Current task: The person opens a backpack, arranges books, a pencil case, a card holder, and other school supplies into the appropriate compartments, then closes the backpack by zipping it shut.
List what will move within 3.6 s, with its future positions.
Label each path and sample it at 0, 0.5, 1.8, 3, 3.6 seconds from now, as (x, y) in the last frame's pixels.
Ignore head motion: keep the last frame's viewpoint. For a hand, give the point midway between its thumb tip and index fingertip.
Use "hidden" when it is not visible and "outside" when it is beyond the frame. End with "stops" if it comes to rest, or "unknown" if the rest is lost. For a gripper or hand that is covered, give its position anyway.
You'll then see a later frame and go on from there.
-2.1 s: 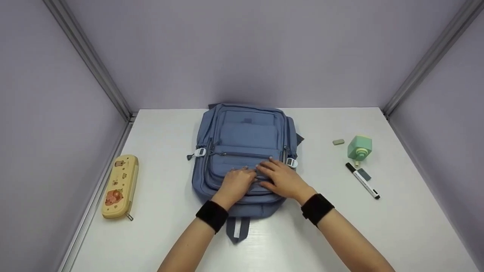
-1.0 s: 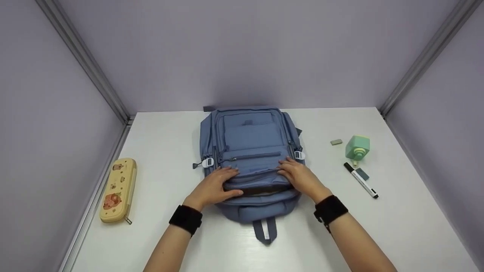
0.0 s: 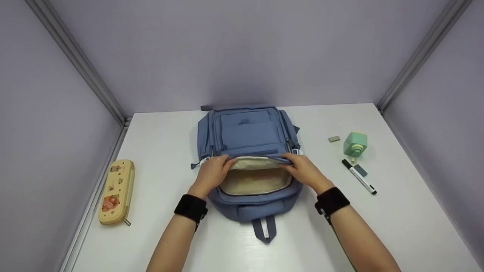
yellow cartoon pencil case: (116, 192) (116, 192) (117, 191) (165, 145) (241, 172)
left hand: (234, 163) (216, 159) (124, 187) (172, 154) (229, 180)
right hand: (278, 161) (282, 149) (285, 144) stops

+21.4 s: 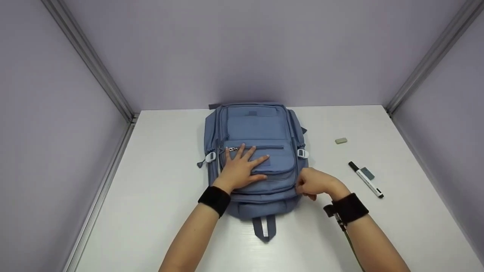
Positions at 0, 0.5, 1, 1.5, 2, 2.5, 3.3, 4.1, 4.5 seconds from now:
right hand: (303, 191) (283, 197) (267, 194) (274, 186) (270, 172) stops

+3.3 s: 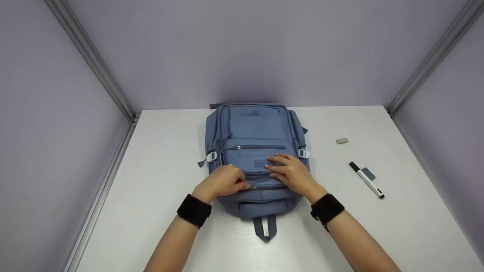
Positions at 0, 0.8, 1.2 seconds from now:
left hand: (245, 185) (228, 188) (220, 191)

